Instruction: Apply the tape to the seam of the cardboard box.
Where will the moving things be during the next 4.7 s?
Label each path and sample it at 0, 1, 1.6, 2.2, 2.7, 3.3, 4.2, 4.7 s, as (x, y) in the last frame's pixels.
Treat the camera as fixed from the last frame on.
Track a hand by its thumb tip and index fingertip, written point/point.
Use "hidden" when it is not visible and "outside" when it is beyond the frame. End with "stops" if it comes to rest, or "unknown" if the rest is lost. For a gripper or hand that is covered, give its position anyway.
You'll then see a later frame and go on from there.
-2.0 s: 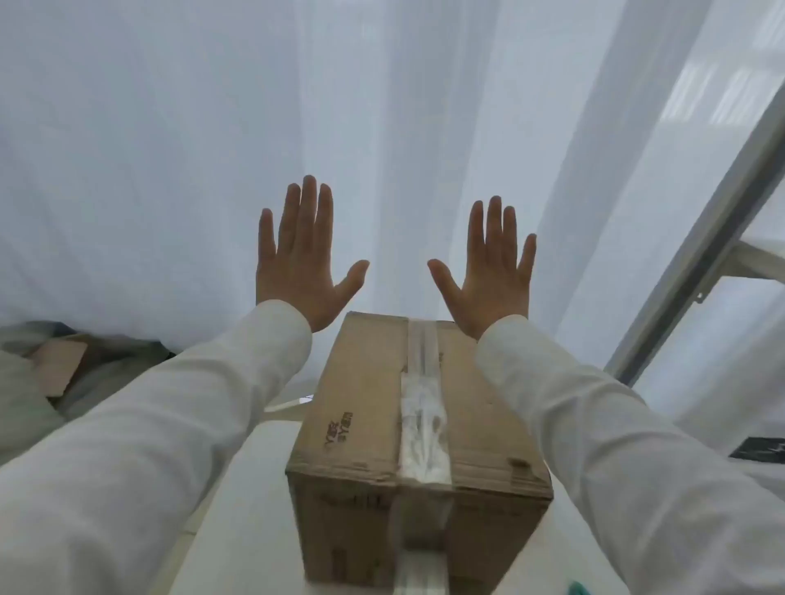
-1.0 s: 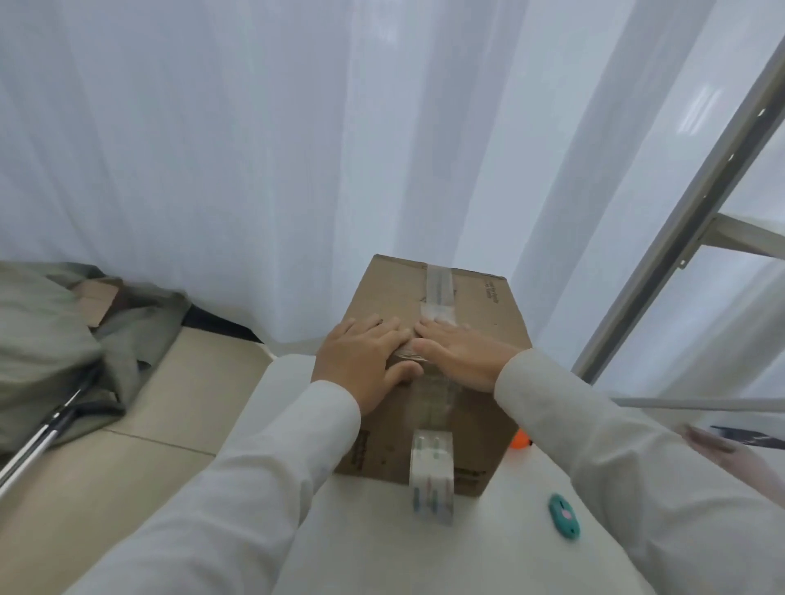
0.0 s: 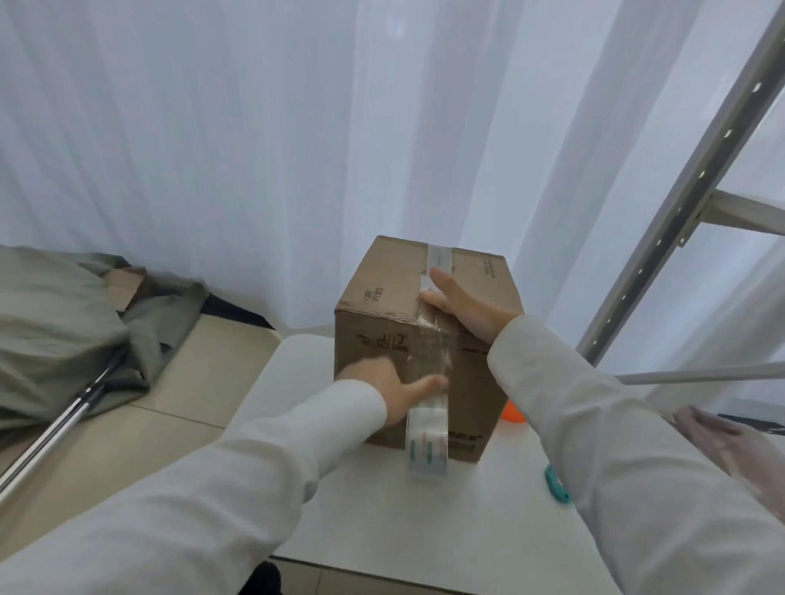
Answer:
roll of clear packing tape: (428, 442) (409, 464) (412, 473) (416, 463) (414, 458) (415, 454) (412, 453) (408, 453)
left hand: (444, 375)/(397, 382) (429, 411)/(409, 443) (429, 410)/(409, 449) (431, 408)/(413, 443) (431, 409)/(412, 442) (432, 401)/(413, 436) (430, 400)/(411, 435) (437, 402)/(388, 403)
right hand: (426, 271)/(422, 325) (409, 355)/(421, 292) (405, 343)/(413, 286) (415, 353)/(408, 292) (414, 369)/(410, 295) (409, 367)/(411, 294) (411, 335)/(411, 294) (417, 324)/(410, 293)

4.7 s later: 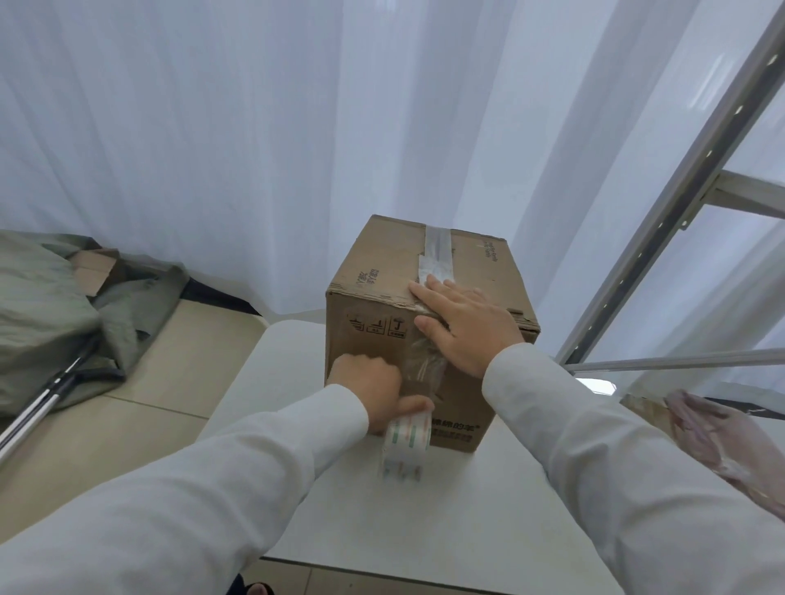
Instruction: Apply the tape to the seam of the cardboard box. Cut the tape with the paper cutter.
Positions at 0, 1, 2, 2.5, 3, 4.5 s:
small teal paper cutter: (557, 473) (557, 473) (557, 473) (557, 473) (557, 473) (420, 381)
left hand: (438, 392)/(385, 393) (414, 361)/(414, 291) (410, 369)/(409, 292) (405, 362)/(410, 294) (423, 377)/(392, 397) (417, 397)/(426, 417)
right hand: (417, 309)/(408, 276) (428, 347)/(449, 299) (428, 363)/(450, 301) (416, 360)/(446, 304) (572, 446)/(585, 441) (408, 381)/(419, 376)

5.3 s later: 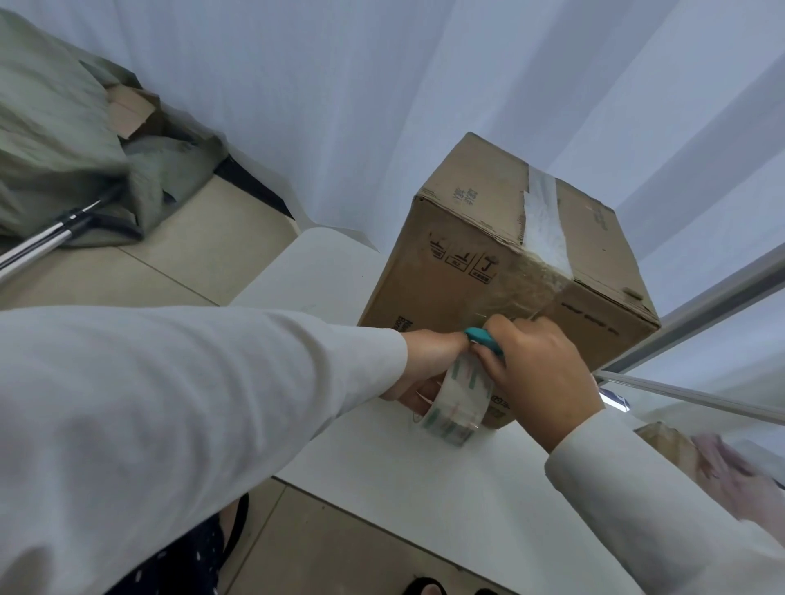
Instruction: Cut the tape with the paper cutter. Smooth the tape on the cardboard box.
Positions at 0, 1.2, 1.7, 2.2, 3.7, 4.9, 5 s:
roll of clear packing tape: (455, 402) (455, 405) (455, 404) (432, 433) (415, 415) stops
small teal paper cutter: (483, 339) (484, 343) (501, 354) (526, 390) hidden (521, 468) (521, 468)
left hand: (468, 345)/(476, 381) (475, 345)/(487, 377) (475, 353)/(483, 379) (454, 387)/(456, 416) (486, 289)/(515, 244) stops
right hand: (475, 355)/(490, 351) (480, 362)/(497, 359) (499, 371)/(517, 373) (509, 396)/(524, 394) (484, 472)/(476, 404) (495, 353)/(524, 293) (481, 363)/(515, 303)

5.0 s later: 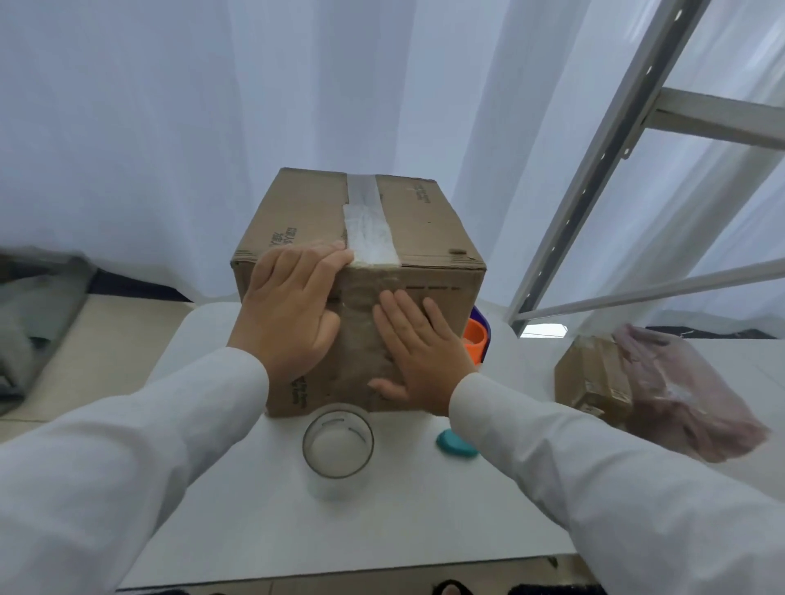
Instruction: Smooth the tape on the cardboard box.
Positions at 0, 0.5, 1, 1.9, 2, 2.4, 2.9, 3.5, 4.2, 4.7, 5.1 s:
left hand: (325, 309)/(341, 257) (336, 309)/(342, 259) (355, 320)/(342, 258) (365, 319)/(349, 256) (364, 322)/(348, 262) (363, 325)/(344, 267) (364, 327)/(347, 270) (370, 295)/(363, 238) (345, 352)/(341, 253) (341, 294)/(341, 252) (360, 350)/(344, 253)
right hand: (372, 373)/(380, 305) (403, 378)/(377, 321) (366, 310)/(376, 245) (346, 211)/(345, 228) (340, 218)/(346, 231) (363, 234)/(363, 249) (360, 206)/(377, 212) (372, 305)/(390, 262) (373, 356)/(401, 260) (393, 300)/(392, 263) (391, 294)/(394, 262)

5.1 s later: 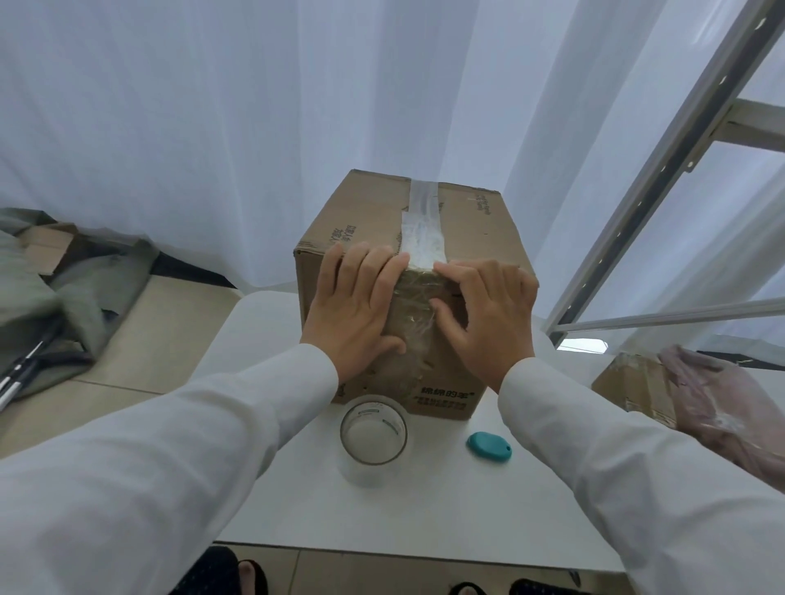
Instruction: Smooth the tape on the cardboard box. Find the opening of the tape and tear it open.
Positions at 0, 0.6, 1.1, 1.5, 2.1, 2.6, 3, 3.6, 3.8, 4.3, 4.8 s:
roll of clear packing tape: (373, 438) (373, 438) (373, 438) (373, 438) (405, 423) (460, 380) (441, 376) (443, 383) (457, 366) (440, 355) (425, 369)
left hand: (401, 346)/(395, 253) (394, 305)/(395, 254) (393, 345)/(391, 255) (384, 318)/(395, 254) (399, 302)/(419, 283) (449, 363)/(462, 305) (458, 313)/(440, 309) (437, 310)/(438, 331) (407, 271)/(416, 320) (444, 324)/(453, 341) (433, 328)/(426, 343)
right hand: (437, 295)/(442, 264) (428, 327)/(441, 266) (415, 338)/(442, 264) (425, 347)/(425, 278) (400, 381)/(384, 382) (469, 325)/(471, 326) (442, 318)/(430, 344) (436, 319)/(427, 356) (460, 317)/(440, 347) (445, 311)/(440, 324) (433, 340)/(433, 355)

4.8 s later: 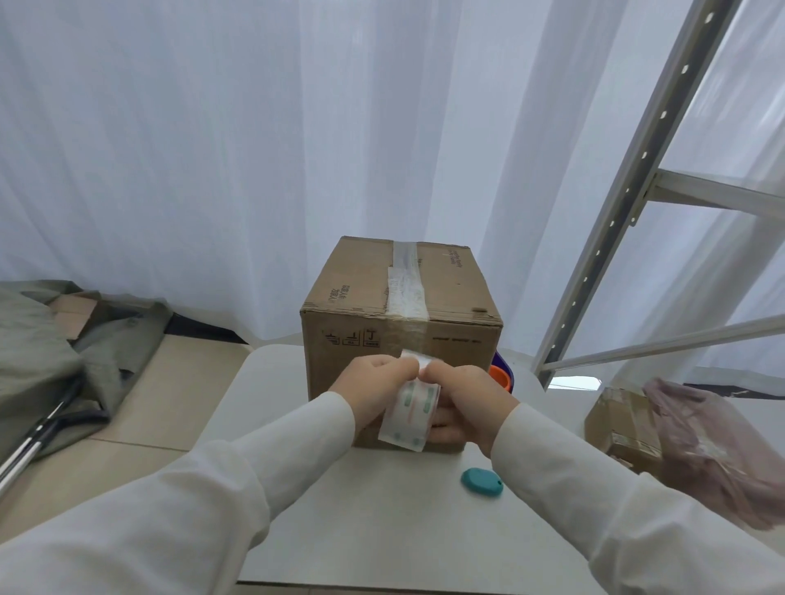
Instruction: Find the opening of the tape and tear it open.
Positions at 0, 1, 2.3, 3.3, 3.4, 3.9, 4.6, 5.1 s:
roll of clear packing tape: (411, 402) (414, 417) (414, 410) (432, 423) (431, 419) (436, 411) stops
left hand: (416, 367)/(410, 380) (403, 384)/(400, 413) (422, 371)/(421, 392) (435, 383)/(446, 361) (426, 377)/(444, 358) (424, 384)/(427, 378) (415, 362)/(410, 367) (407, 379)/(413, 381)
right hand: (415, 377)/(415, 389) (430, 397)/(417, 415) (407, 397)/(400, 389) (422, 357)/(417, 395) (423, 354)/(414, 392) (436, 342)/(430, 381) (431, 347)/(429, 387) (433, 346)/(430, 388)

